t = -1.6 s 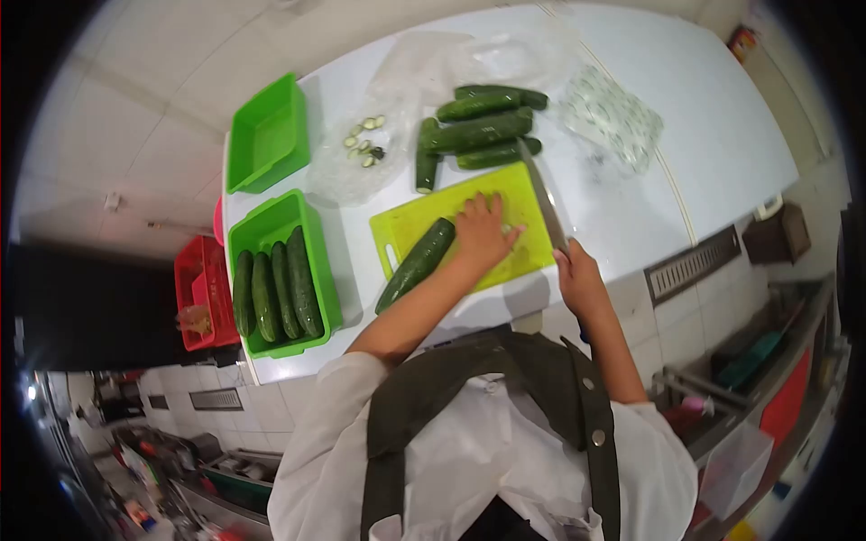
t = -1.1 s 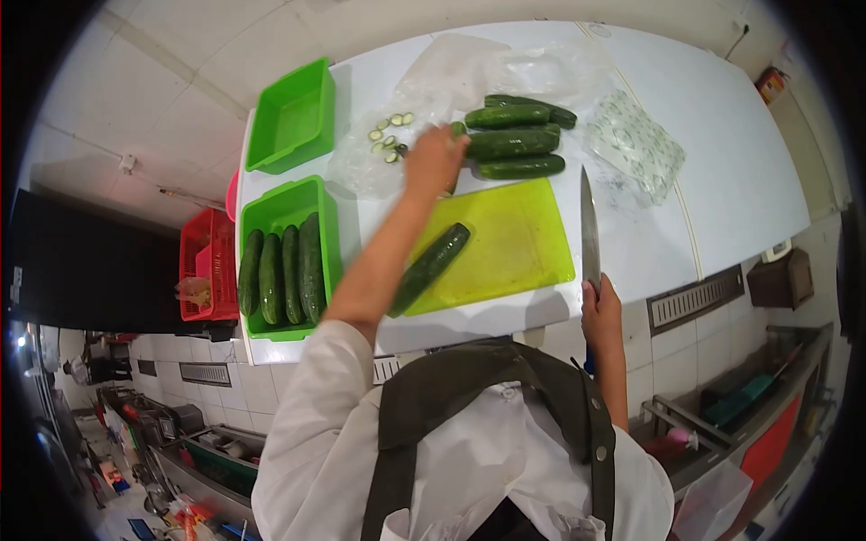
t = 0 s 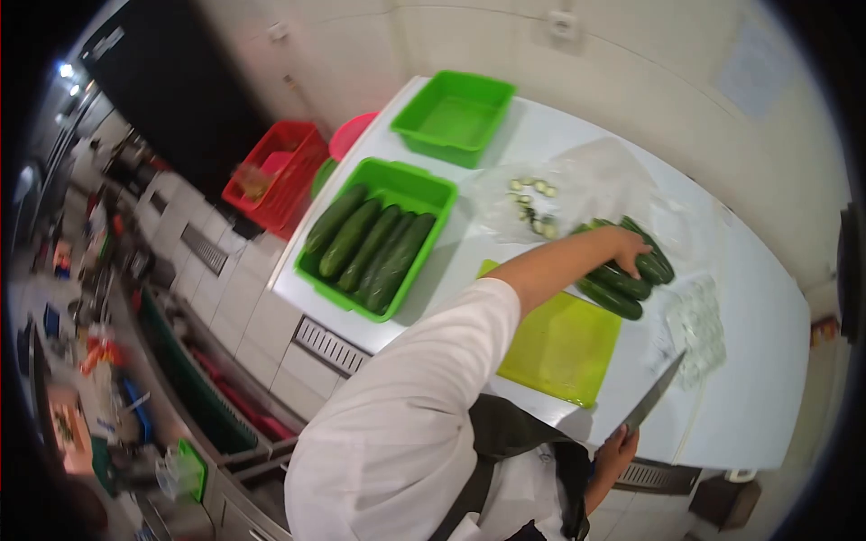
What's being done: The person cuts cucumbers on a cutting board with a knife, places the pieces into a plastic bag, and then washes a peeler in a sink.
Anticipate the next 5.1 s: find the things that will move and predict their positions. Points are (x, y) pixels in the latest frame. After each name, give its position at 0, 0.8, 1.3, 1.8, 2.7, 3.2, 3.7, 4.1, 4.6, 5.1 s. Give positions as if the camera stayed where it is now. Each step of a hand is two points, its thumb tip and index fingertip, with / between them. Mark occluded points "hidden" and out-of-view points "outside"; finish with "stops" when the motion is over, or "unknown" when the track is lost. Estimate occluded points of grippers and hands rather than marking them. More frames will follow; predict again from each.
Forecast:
blue-handled kitchen knife: (645, 406) (628, 386) (591, 384) (565, 381) (572, 365) (574, 373) (566, 361) (590, 370) (590, 375) (604, 371)
green cucumber: (334, 218) (435, 224) (531, 346) (532, 351) (535, 345) (548, 353) (552, 356) (530, 348) stops
cucumber end pieces: hidden hidden hidden hidden hidden hidden (586, 365) (586, 365) (583, 348) (548, 212)
left hand: (634, 278)/(649, 246) (466, 269)/(439, 232) (534, 363)/(554, 338) (540, 368)/(566, 357) (491, 348)/(512, 323) (543, 368)/(571, 356) (543, 368)/(573, 357) (560, 367)/(584, 342) (591, 328)/(599, 343) (560, 229)/(557, 218)
right hand: (623, 426)/(619, 428) (610, 418)/(609, 420) (579, 415)/(581, 415) (561, 413)/(562, 415) (566, 394)/(567, 395) (566, 405)/(566, 406) (560, 393)/(561, 394) (582, 399)/(582, 401) (582, 400)/(576, 394) (594, 387)/(591, 385)

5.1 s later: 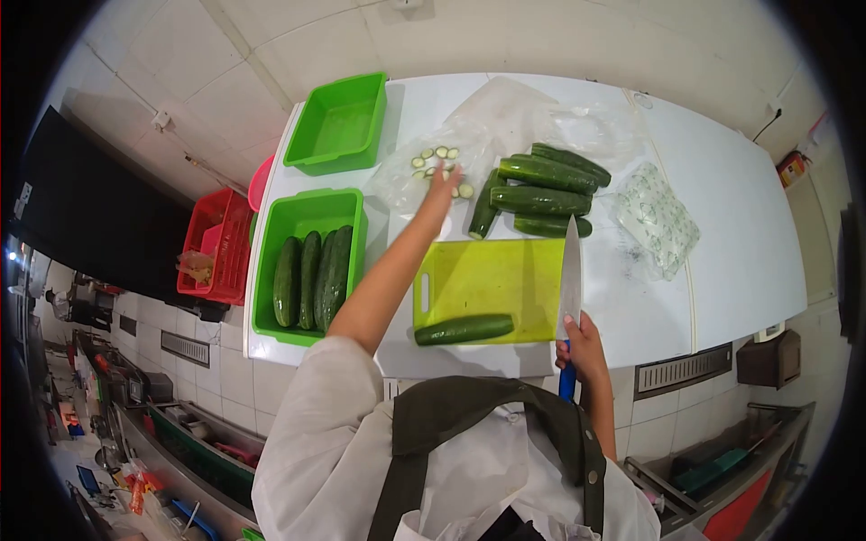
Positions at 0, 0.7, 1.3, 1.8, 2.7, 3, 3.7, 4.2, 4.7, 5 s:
blue-handled kitchen knife: (570, 298) (612, 313) (628, 330) (590, 287) (527, 306) (521, 305) (533, 295) (529, 297) (534, 308) (525, 295)
green cucumber: (464, 329) (506, 318) (560, 154) (552, 150) stops
green cucumber: (286, 281) (286, 281) (286, 281) (284, 282) (471, 311) (468, 311) (472, 299) (480, 301) stops
left hand: (464, 183)/(462, 174) (512, 332)/(516, 294) (575, 162)/(573, 147) (301, 246)/(265, 238) (481, 322)/(488, 288) (482, 321)/(488, 286) (480, 317)/(478, 280) (481, 318)/(498, 290) (483, 313)/(520, 291) (483, 314)/(520, 293)
right hand: (566, 317)/(563, 316) (604, 335)/(600, 333) (619, 346)/(617, 348) (585, 302)/(583, 302) (538, 336)/(542, 336) (533, 339)/(538, 337) (540, 324)/(544, 325) (537, 327)/(540, 328) (544, 344)/(549, 344) (538, 331)/(537, 330)

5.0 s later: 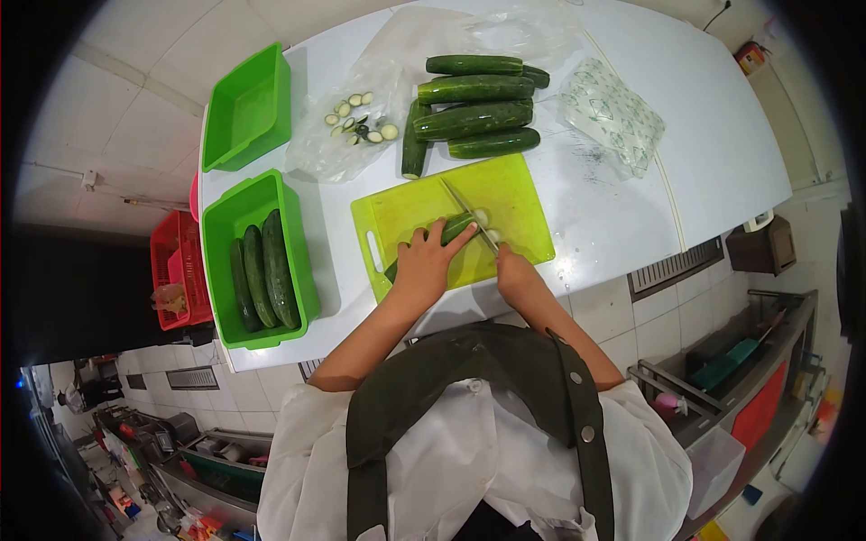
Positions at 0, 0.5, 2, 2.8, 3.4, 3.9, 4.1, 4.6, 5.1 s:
blue-handled kitchen knife: (480, 226) (530, 202) (598, 219) (553, 207) (495, 242) (486, 234) (483, 234) (520, 220) (488, 238)
green cucumber: (430, 248) (404, 241) (472, 87) stops
green cucumber: (280, 269) (280, 269) (280, 269) (266, 252) (429, 261) (428, 260) (429, 260) (412, 237) (427, 254)
cucumber end pieces: (486, 225) (509, 218) hidden hidden hidden hidden hidden hidden hidden
left hand: (437, 260)/(471, 227) (504, 231)/(496, 193) (493, 112)/(504, 65) (288, 254)/(254, 239) (454, 265)/(460, 225) (454, 262)/(458, 224) (454, 264)/(459, 226) (432, 262)/(382, 200) (420, 281)/(420, 244)
right hand: (505, 263)/(504, 262) (540, 241)/(545, 233) (594, 248)/(592, 250) (554, 246)/(556, 237) (515, 276)/(521, 275) (509, 269)/(514, 269) (507, 263)/(511, 265) (532, 254)/(537, 254) (506, 270)/(512, 270)

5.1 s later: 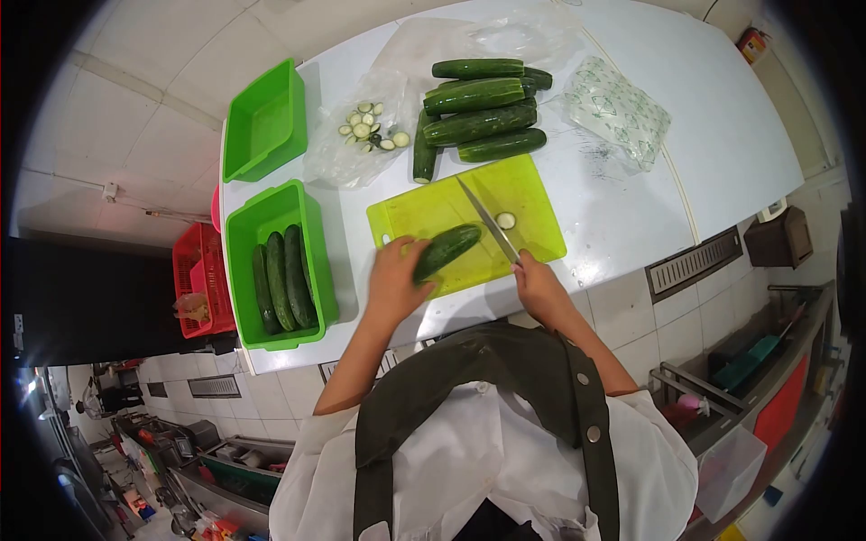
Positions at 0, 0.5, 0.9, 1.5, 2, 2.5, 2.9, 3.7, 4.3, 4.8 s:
blue-handled kitchen knife: (498, 235) (494, 247) (500, 233) (565, 204) (605, 206) (591, 199) (564, 196) (566, 197) (509, 250) (499, 238)
green cucumber: (440, 254) (432, 264) (435, 235) (475, 58) (469, 68) stops
green cucumber: (279, 281) (279, 281) (279, 281) (279, 281) (279, 281) (279, 281) (277, 279) (310, 229) (442, 261) (446, 263)
cucumber end pieces: (505, 220) (505, 220) (505, 220) (505, 220) (506, 208) (382, 120) hidden hidden hidden hidden
left hand: (432, 279)/(431, 243) (467, 260)/(475, 231) (446, 242)/(435, 205) (512, 65)/(530, 43) (532, 196)/(528, 165) (404, 128)/(381, 114) (274, 234)/(250, 238) (339, 230)/(318, 205) (491, 252)/(491, 232) (490, 252)/(493, 229)
right hand: (516, 266)/(522, 266) (514, 280)/(518, 279) (519, 262)/(522, 257) (573, 238)/(577, 235) (601, 239)/(601, 244) (590, 236)/(588, 240) (566, 232)/(564, 232) (568, 237)/(570, 238) (531, 285)/(535, 284) (522, 268)/(525, 269)

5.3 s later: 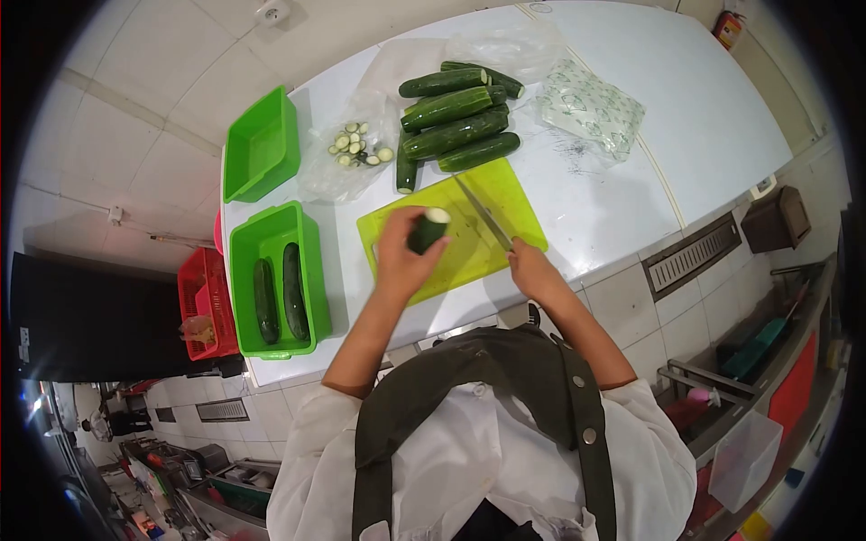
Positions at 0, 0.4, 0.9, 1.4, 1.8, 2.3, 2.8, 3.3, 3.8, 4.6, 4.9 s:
blue-handled kitchen knife: (492, 225) (492, 219) (493, 224) (474, 222) (500, 199) (604, 215) (611, 226) (578, 211) (574, 203) (587, 219) (543, 195)
green cucumber: (426, 231) (419, 248) (431, 249) (430, 248) (405, 253) (405, 253) (405, 253) (432, 280) (468, 178) (503, 162) (503, 162)
cucumber end pieces: hidden hidden hidden (481, 210) (481, 210) (559, 238) (554, 221) (355, 149) (355, 149) hidden hidden
left hand: (440, 241)/(420, 214) (400, 284)/(386, 259) (457, 254)/(464, 221) (457, 253)/(469, 223) (482, 244)/(472, 204) (557, 254)/(556, 227) (558, 239)/(551, 218) (442, 288)/(426, 241) (471, 203)/(481, 163) (307, 228)/(282, 219) (294, 289)/(283, 298)
right hand: (509, 252)/(515, 253) (507, 247)/(513, 247) (511, 253)/(515, 255) (496, 252)/(499, 252) (515, 231)/(520, 225) (603, 248)/(602, 247) (607, 254)/(604, 257) (578, 241)/(577, 246) (578, 236)/(580, 243) (584, 246)/(586, 244) (544, 229)/(546, 229)

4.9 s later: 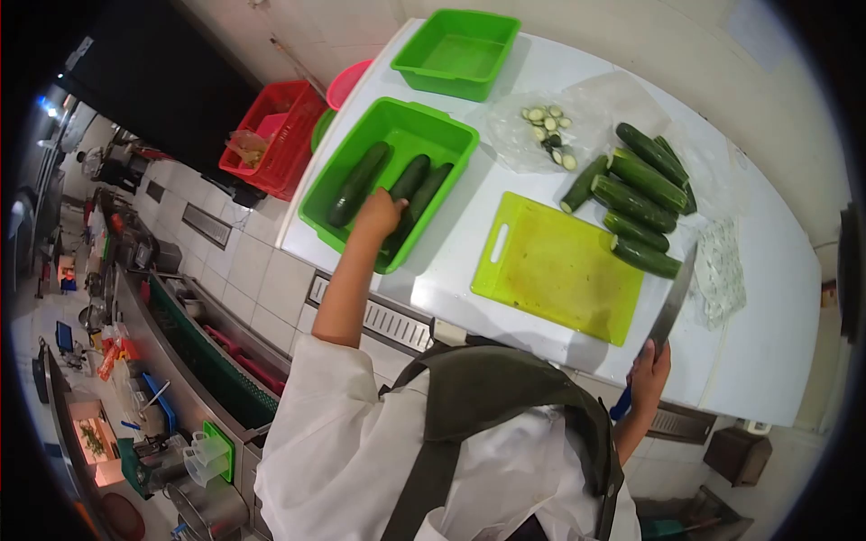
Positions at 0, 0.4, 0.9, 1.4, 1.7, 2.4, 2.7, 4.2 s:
blue-handled kitchen knife: (667, 318) (659, 320) (611, 306) (607, 308) (599, 296) (607, 281) (580, 222) (657, 312)
green cucumber: (402, 193) (494, 175) (559, 273) (561, 273) (562, 273) (538, 220) (544, 239) (544, 239)
left hand: (403, 199)/(381, 196) (489, 202)/(470, 177) (571, 290)/(596, 269) (578, 290)/(606, 279) (577, 291)/(606, 281) (550, 228)/(562, 197) (545, 145)/(581, 166) (537, 272)/(543, 240)
right hand: (649, 342)/(647, 341) (646, 345)/(642, 345) (606, 338)/(606, 343) (605, 338)/(605, 342) (596, 328)/(597, 330) (603, 312)/(605, 320) (584, 241)/(577, 247) (647, 329)/(639, 328)

